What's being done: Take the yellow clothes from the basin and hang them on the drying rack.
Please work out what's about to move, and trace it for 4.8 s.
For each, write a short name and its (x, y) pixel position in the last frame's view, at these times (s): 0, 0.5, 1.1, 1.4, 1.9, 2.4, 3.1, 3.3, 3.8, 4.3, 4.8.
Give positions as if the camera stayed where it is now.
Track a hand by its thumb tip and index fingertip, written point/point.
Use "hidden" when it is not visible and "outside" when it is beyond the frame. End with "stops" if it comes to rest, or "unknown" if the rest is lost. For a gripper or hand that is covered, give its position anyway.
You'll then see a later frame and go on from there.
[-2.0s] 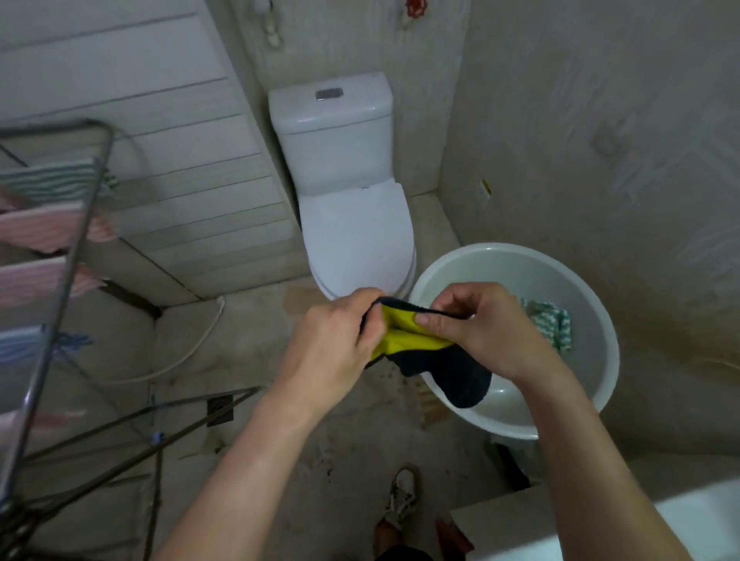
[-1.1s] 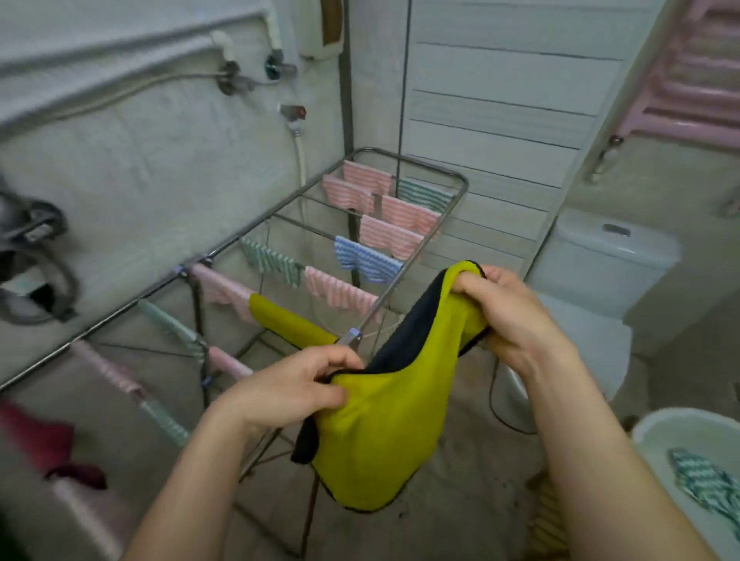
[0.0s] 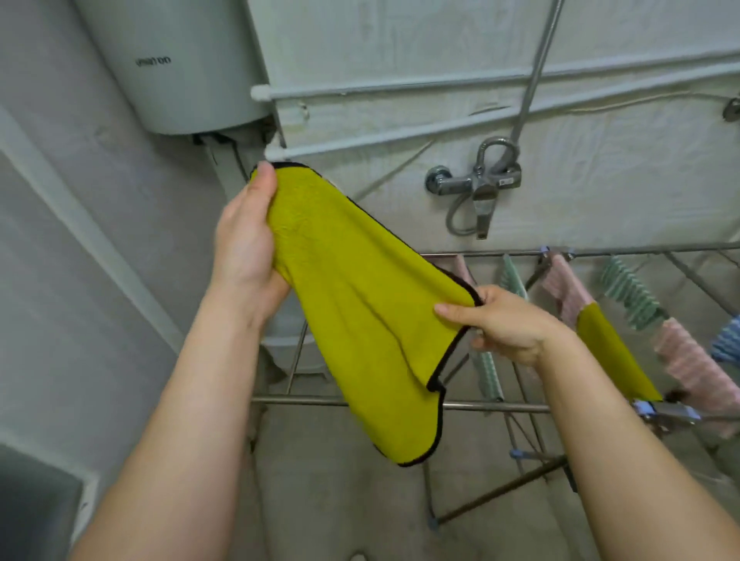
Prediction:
yellow cloth with black trim: (370, 307) (255, 258) (291, 299) (259, 318) (305, 333) (288, 321) (290, 328) (287, 329) (289, 336) (289, 311) (327, 332)
left hand: (277, 164)/(312, 176) (213, 232)/(219, 221) (262, 338)/(289, 313) (231, 370)/(232, 341) (275, 354)/(275, 354) (289, 377)/(289, 367) (290, 367)/(295, 350) (294, 369)/(288, 352) (296, 376)/(290, 333) (300, 348)/(301, 331) (449, 334)/(466, 335)
right hand: (433, 309)/(435, 316) (329, 198)/(322, 196) (312, 261)/(310, 261) (275, 272)/(273, 264) (316, 281)/(318, 269) (310, 284)/(315, 286) (323, 295)/(319, 293) (315, 291)/(314, 292) (306, 300)/(305, 294) (336, 302)/(334, 294) (481, 326)/(477, 333)

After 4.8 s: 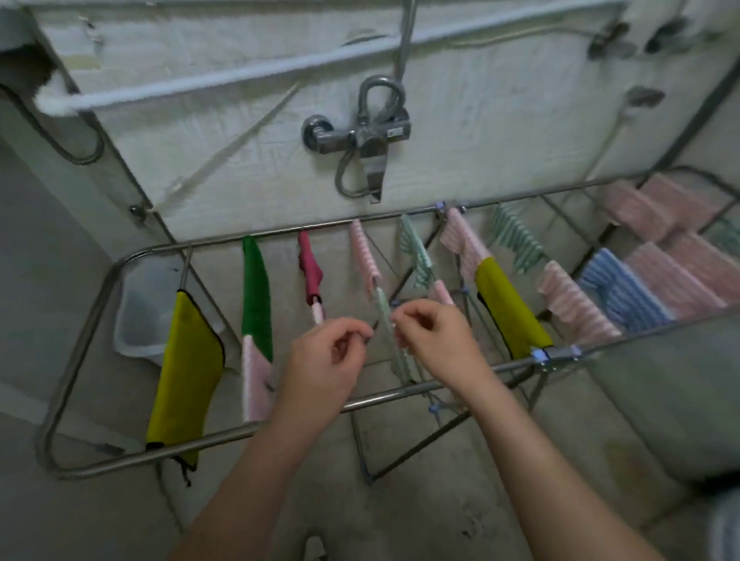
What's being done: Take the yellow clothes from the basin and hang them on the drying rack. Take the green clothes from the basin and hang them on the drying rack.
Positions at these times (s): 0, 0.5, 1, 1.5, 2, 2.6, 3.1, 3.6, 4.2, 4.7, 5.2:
green and white zigzag cloth: hidden outside outside outside outside outside outside outside (551, 361) (415, 327) (233, 259)
green and white zigzag cloth: hidden outside outside outside outside outside outside outside (654, 395) (503, 337) (349, 277)
left hand: (356, 338)/(375, 339) (605, 388)/(619, 398) outside outside outside outside outside outside (619, 340)/(592, 328) (415, 307)/(410, 299) (190, 241)/(178, 234)
right hand: (392, 317)/(388, 329) (737, 447)/(731, 437) outside outside outside outside outside outside (632, 316)/(636, 323) (498, 251)/(473, 250) (281, 230)/(300, 228)

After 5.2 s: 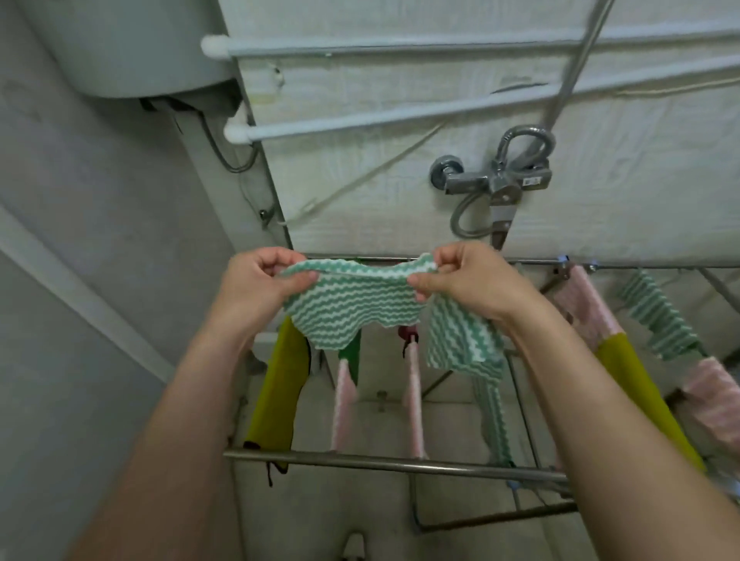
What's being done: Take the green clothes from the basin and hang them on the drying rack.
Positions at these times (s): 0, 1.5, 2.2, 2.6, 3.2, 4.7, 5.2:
green and white zigzag cloth: (353, 298) (296, 307) (306, 286) (307, 291) (304, 283) stops
green and white zigzag cloth: (465, 341) (321, 302) (316, 287) (317, 296) (309, 264) (691, 427) (729, 323)
left hand: (318, 273)/(310, 266) (260, 313)/(274, 302) (287, 301)/(290, 302) (293, 297)/(293, 284) (304, 275)/(301, 252) (704, 396)/(680, 391) (644, 284)/(662, 287)
right hand: (403, 278)/(421, 278) (312, 263)/(308, 275) (307, 253)/(308, 261) (301, 259)/(305, 269) (312, 244)/(309, 246) (704, 372)/(717, 370) outside

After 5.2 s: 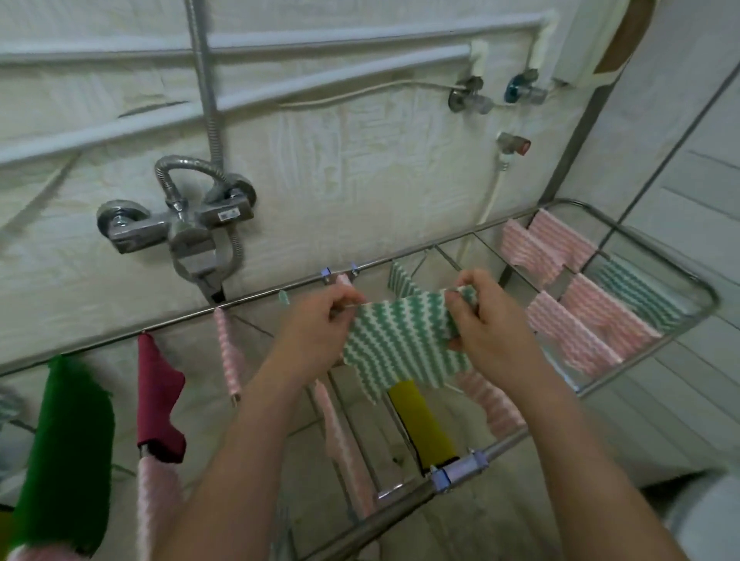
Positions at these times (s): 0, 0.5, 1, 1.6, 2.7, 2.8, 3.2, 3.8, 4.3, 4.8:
green and white zigzag cloth: (405, 341) (455, 270) (468, 269) (471, 283) (461, 265) (463, 266) (456, 259) (463, 275) stops
left hand: (352, 309)/(366, 307) (408, 243)/(428, 238) (444, 229)/(442, 236) (440, 249)/(437, 247) (474, 271)/(451, 250) (478, 274)/(459, 252) (478, 280)/(461, 260) (525, 290)/(531, 291) outside outside
right hand: (449, 287)/(451, 297) (486, 262)/(491, 276) (491, 265)/(500, 275) (505, 286)/(497, 288) (476, 280)/(474, 284) (480, 280)/(478, 284) (491, 281)/(484, 282) (564, 298)/(558, 301) outside outside

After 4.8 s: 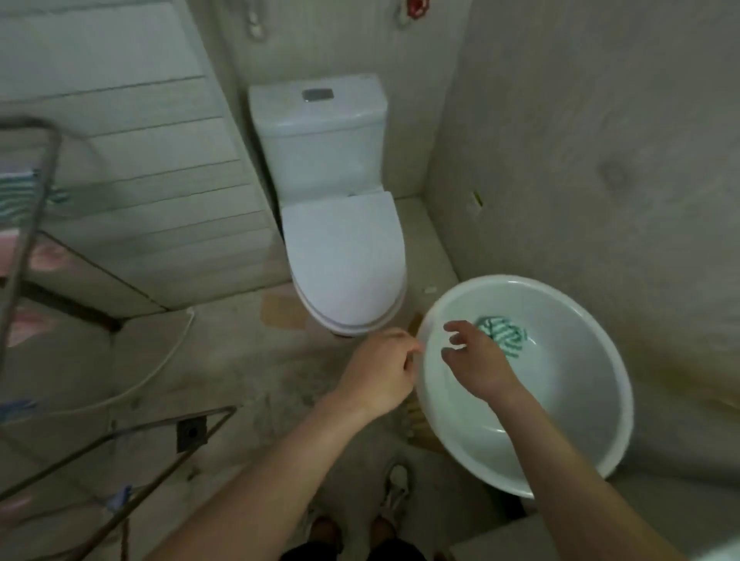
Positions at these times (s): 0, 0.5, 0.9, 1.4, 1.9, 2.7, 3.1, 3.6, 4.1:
green and white zigzag cloth: (502, 335) (498, 337) (498, 355) (443, 328) (274, 343) outside outside outside outside
left hand: (413, 359)/(426, 350) (480, 386)/(489, 359) (508, 357)/(503, 369) (467, 316)/(452, 305) (210, 259)/(206, 269) outside outside outside outside
right hand: (443, 351)/(442, 328) (495, 367)/(487, 343) (507, 343)/(503, 336) (452, 301)/(449, 313) (270, 300)/(266, 294) outside outside outside outside

